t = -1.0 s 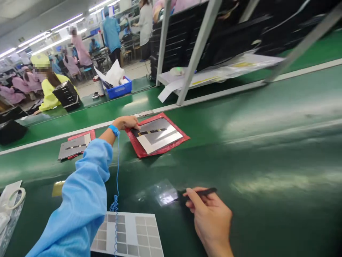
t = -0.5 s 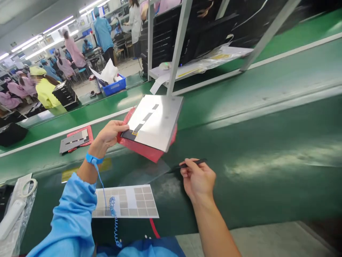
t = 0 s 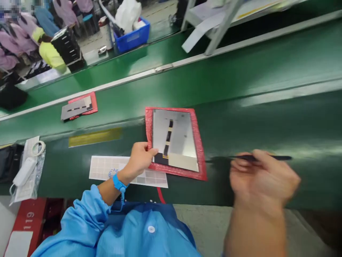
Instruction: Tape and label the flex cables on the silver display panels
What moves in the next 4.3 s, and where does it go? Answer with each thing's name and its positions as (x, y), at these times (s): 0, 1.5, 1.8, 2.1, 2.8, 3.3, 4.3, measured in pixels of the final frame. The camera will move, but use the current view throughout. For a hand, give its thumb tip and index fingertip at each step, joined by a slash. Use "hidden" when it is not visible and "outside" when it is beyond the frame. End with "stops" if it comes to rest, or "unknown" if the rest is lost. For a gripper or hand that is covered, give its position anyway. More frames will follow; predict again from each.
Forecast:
black tweezers: hidden (131, 124) (131, 124) (130, 124) (145, 124) (183, 147) (189, 146)
small yellow tape piece: hidden hidden hidden (122, 134) (133, 136) (167, 162) (170, 164)
left hand: (163, 147)/(158, 154) (119, 138)/(121, 134) (120, 138)/(121, 134) (120, 139)/(121, 134) (118, 137)/(120, 132) (158, 164)/(160, 159) (158, 164)/(163, 160)

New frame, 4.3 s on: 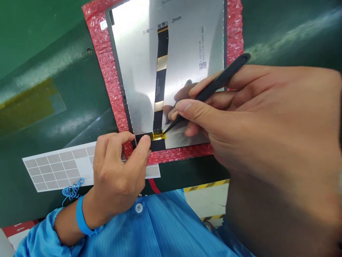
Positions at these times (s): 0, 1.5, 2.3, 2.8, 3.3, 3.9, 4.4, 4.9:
black tweezers: (207, 93) (229, 102) (105, 140) (100, 138) (187, 134) (199, 97) (198, 95) (199, 94)
small gray label: hidden hidden (95, 155) (94, 158) (131, 159) (156, 140) stops
left hand: (138, 147)/(147, 138) (114, 178)/(108, 157) (107, 181)/(88, 154) (107, 182)/(85, 153) (100, 176)/(91, 154) (143, 151)/(140, 138) (144, 151)/(141, 138) (139, 151)/(146, 140)
right hand: (169, 105)/(182, 100) (183, 107)/(206, 109) (93, 145)/(95, 144) (89, 146)/(94, 143) (134, 137)/(167, 131) (165, 111)/(179, 107) (164, 109)/(178, 106) (163, 108)/(176, 107)

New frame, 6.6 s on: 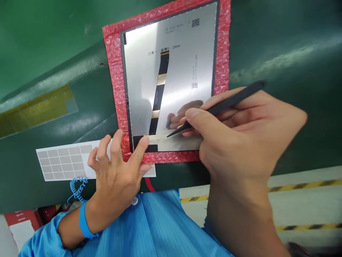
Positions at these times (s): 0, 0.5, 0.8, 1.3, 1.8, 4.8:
silver display panel on red bubble wrap: (169, 81) (169, 81) (158, 105) (35, 38) outside outside
black tweezers: (216, 109) (201, 116) (203, 114) (222, 112) (221, 112) hidden
small gray label: (154, 139) (146, 145) (144, 140) hidden hidden hidden
white sheet of gray labels: (95, 161) (95, 161) (95, 161) (95, 161) (95, 161) (63, 160)
left hand: (150, 162)/(145, 139) (134, 146)/(126, 129) (143, 105)/(123, 101) (8, 43)/(31, 57) outside (102, 170)/(111, 160)
right hand: (183, 111)/(193, 111) (177, 109)/(187, 111) (179, 111)/(190, 109) (205, 116)/(209, 107) (197, 115)/(203, 108) (240, 137)/(217, 138)

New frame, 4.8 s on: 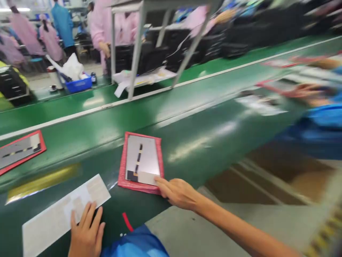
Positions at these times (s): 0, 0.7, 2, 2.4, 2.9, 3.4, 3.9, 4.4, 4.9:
silver display panel on red bubble wrap: (142, 161) (134, 175) stops
black tweezers: hidden (133, 229) (86, 162) (87, 173) (88, 174) (88, 173) (86, 176) (130, 164) (137, 174)
small yellow tape piece: hidden hidden hidden hidden (81, 187) (81, 188) (78, 190) (119, 177) (129, 190)
left hand: (95, 224)/(102, 210) (119, 252)/(121, 240) (73, 180)/(73, 174) (75, 190)/(77, 181) (76, 189)/(78, 180) (77, 189)/(78, 180) (73, 191)/(77, 183) (70, 182)/(75, 176) (119, 194)/(122, 187)
right hand: (161, 187)/(157, 191) (137, 226)/(131, 238) (85, 158)/(87, 161) (81, 173)/(87, 174) (82, 174)/(86, 175) (81, 173)/(87, 175) (78, 176)/(86, 177) (125, 160)/(131, 165) (130, 172)/(136, 172)

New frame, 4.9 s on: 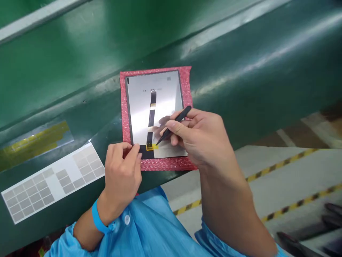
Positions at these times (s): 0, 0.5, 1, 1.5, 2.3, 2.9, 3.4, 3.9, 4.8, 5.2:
black tweezers: (174, 126) (177, 125) (179, 125) (179, 124) (189, 128) (194, 130) (99, 147) (100, 141) (101, 148) (194, 122)
small yellow tape piece: (151, 147) (154, 149) (155, 149) (155, 148) (149, 150) (158, 152) stops
small gray label: hidden hidden hidden hidden hidden hidden (93, 163) (93, 163) (89, 169) (164, 143)
left hand: (137, 153)/(141, 144) (138, 154)/(144, 146) (137, 154)/(146, 149) (138, 156)/(150, 147) (155, 167)/(153, 148) (85, 174)/(91, 162) (91, 180)/(85, 161) (91, 180)/(87, 159) (91, 179)/(86, 158) (100, 172)/(104, 161)
right hand: (161, 122)/(169, 121) (164, 125)/(171, 123) (163, 125)/(170, 124) (163, 125)/(171, 124) (175, 124)/(183, 126) (186, 121)/(188, 124) (90, 148)/(95, 147) (93, 143)/(97, 143) (90, 150)/(100, 148) (179, 118)/(188, 120)

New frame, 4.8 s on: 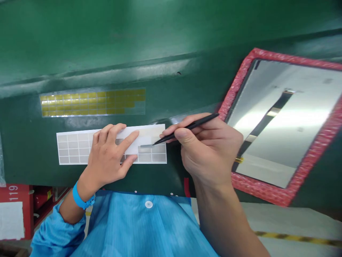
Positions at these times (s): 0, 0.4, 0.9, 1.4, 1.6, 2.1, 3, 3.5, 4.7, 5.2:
silver display panel on red bubble wrap: (283, 125) (283, 125) (283, 125) (283, 125) (283, 125) (283, 125) (283, 125) (283, 125) (288, 123) (267, 148)
black tweezers: (185, 128) outside (335, 143) (334, 142) (336, 142) (337, 140) outside outside hidden outside
small gray label: (146, 146) (265, 151) (241, 157) (238, 156) (238, 156) (237, 157) (217, 155) (208, 151) (238, 151) (215, 167)
left hand: (134, 155)/(137, 133) (159, 152)/(171, 143) (214, 152)/(225, 143) (214, 153)/(227, 144) (215, 154)/(228, 145) (210, 153)/(237, 149) (242, 177)/(249, 154) (232, 176)/(230, 151) (264, 129)/(240, 128) unknown
right hand: (170, 125)/(178, 128) outside (305, 130)/(315, 136) (293, 131)/(304, 136) (294, 132)/(306, 135) (295, 130)/(307, 135) (327, 135)/outside (329, 134)/(340, 142) outside/(323, 157) outside/(328, 139)

